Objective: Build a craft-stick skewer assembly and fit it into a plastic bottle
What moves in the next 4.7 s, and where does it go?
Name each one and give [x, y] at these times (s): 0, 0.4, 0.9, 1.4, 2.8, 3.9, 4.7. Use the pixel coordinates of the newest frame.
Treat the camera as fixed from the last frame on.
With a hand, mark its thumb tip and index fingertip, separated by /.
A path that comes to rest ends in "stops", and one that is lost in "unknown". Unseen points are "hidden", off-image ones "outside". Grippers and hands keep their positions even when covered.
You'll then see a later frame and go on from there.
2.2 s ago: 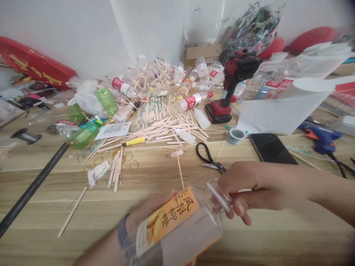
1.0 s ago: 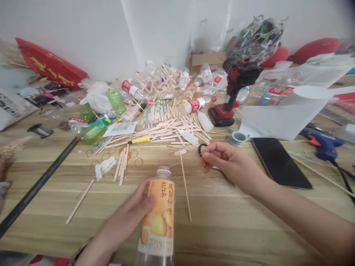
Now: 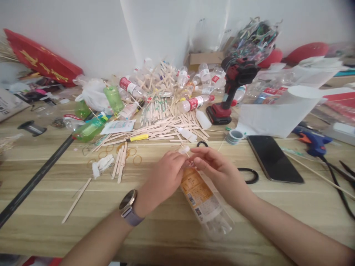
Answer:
clear plastic bottle with orange label: [204, 201] [174, 210] [156, 209] [138, 205] [148, 222] [150, 229] [148, 227]
thin pale string: [220, 148] [217, 151] [193, 168] [173, 182] hidden hidden hidden
left hand: [187, 162]/[192, 167] [187, 156]/[185, 167] [192, 174]/[186, 182] [176, 157]/[173, 170] [164, 208]/[159, 165] [173, 182]/[181, 185] [191, 171]/[190, 176]
right hand: [196, 160]/[191, 155] [199, 207]/[192, 206] [201, 177]/[192, 170] [214, 165]/[212, 169] [175, 170]/[160, 167] [194, 166]/[192, 168] [196, 166]/[194, 171]

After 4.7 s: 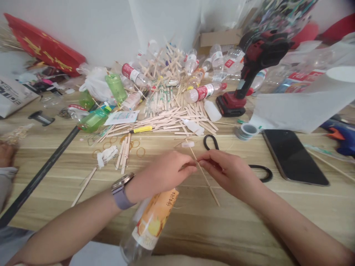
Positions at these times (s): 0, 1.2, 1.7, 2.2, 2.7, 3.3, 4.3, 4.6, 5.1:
clear plastic bottle with orange label: [149, 220] [151, 219] [146, 223] [150, 229] [150, 223] [150, 218] [147, 225] stops
wooden skewer with white bottle cap: [203, 173] [203, 173] [203, 173] [203, 173] [203, 173] [203, 173] [197, 185] [192, 185] [192, 186]
thin pale string: hidden [188, 189] [185, 204] [182, 223] [185, 214] hidden [223, 144] stops
left hand: [196, 166]/[195, 171] [193, 165]/[189, 173] [189, 162]/[183, 171] [205, 173]/[198, 182] [203, 170]/[194, 177] [202, 172]/[196, 177] [200, 173]/[190, 176] [198, 173]/[196, 176] [195, 173]/[188, 176]
right hand: [202, 161]/[199, 166] [201, 202]/[200, 207] [193, 212]/[193, 219] [211, 170]/[203, 157] [203, 160]/[194, 156] [207, 163]/[206, 168] [197, 164]/[190, 170] [194, 163]/[186, 168] [189, 163]/[184, 168]

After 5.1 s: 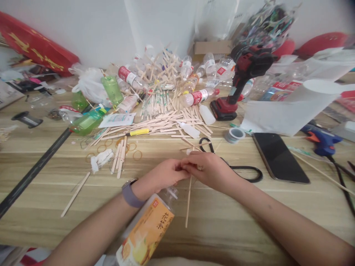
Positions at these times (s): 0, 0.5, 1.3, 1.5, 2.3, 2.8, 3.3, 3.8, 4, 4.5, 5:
wooden skewer with white bottle cap: [190, 188] [188, 184] [202, 186] [204, 186] [204, 190] [200, 189] [193, 192] [190, 195] [193, 195] [183, 197] [187, 198]
thin pale string: [217, 149] [214, 150] [212, 153] [210, 154] [212, 157] [213, 154] [213, 155] [210, 152] stops
small gray-blue string spool: [235, 135] [235, 135] [228, 135] stops
left hand: [193, 176]/[186, 178] [194, 173]/[190, 177] [197, 174]/[193, 180] [194, 175]/[192, 181] [201, 176]/[192, 183] [197, 173]/[191, 180] [193, 176]/[187, 178] [195, 176]/[188, 179] [194, 174]/[188, 178] [195, 173]/[189, 179] [194, 178]/[185, 181]
right hand: [186, 166]/[181, 171] [201, 168]/[196, 172] [188, 167]/[182, 164] [188, 168]/[180, 164] [188, 174]/[191, 179] [188, 169]/[187, 173] [188, 173]/[190, 176] [188, 174]/[186, 174] [187, 173]/[185, 174] [185, 176]/[185, 178] [197, 178]/[190, 181]

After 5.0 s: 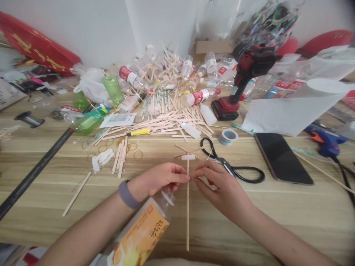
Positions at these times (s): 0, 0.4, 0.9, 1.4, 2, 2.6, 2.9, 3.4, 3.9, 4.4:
wooden skewer with white bottle cap: [188, 198] [185, 196] [186, 195] [185, 193] [185, 192] [183, 192] stops
left hand: [195, 179]/[185, 181] [195, 177]/[182, 181] [196, 174]/[189, 182] [195, 179]/[190, 183] [193, 178]/[183, 185] [187, 180]/[180, 182] [185, 179]/[180, 182] [187, 178]/[179, 181] [184, 175]/[178, 180] [183, 176]/[178, 181]
right hand: [198, 178]/[191, 181] [202, 179]/[198, 183] [196, 175]/[189, 178] [197, 177]/[190, 180] [199, 180]/[192, 183] [197, 184]/[196, 193] [195, 185]/[194, 192] [193, 185]/[191, 191] [191, 184]/[188, 191] [192, 183]/[190, 190]

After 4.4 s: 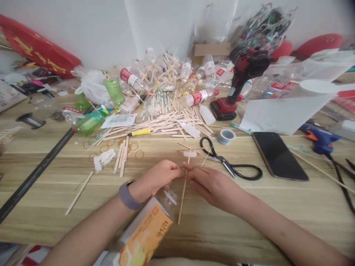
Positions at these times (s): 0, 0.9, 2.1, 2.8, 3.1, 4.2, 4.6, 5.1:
left hand: [184, 174]/[179, 179] [184, 176]/[179, 180] [186, 173]/[180, 179] [183, 174]/[181, 179] [181, 174]/[182, 177] [186, 175]/[186, 177] stops
right hand: [193, 180]/[191, 187] [187, 176]/[183, 180] [188, 172]/[183, 176] [187, 174]/[188, 180] [189, 174]/[187, 178] [193, 171]/[193, 179] stops

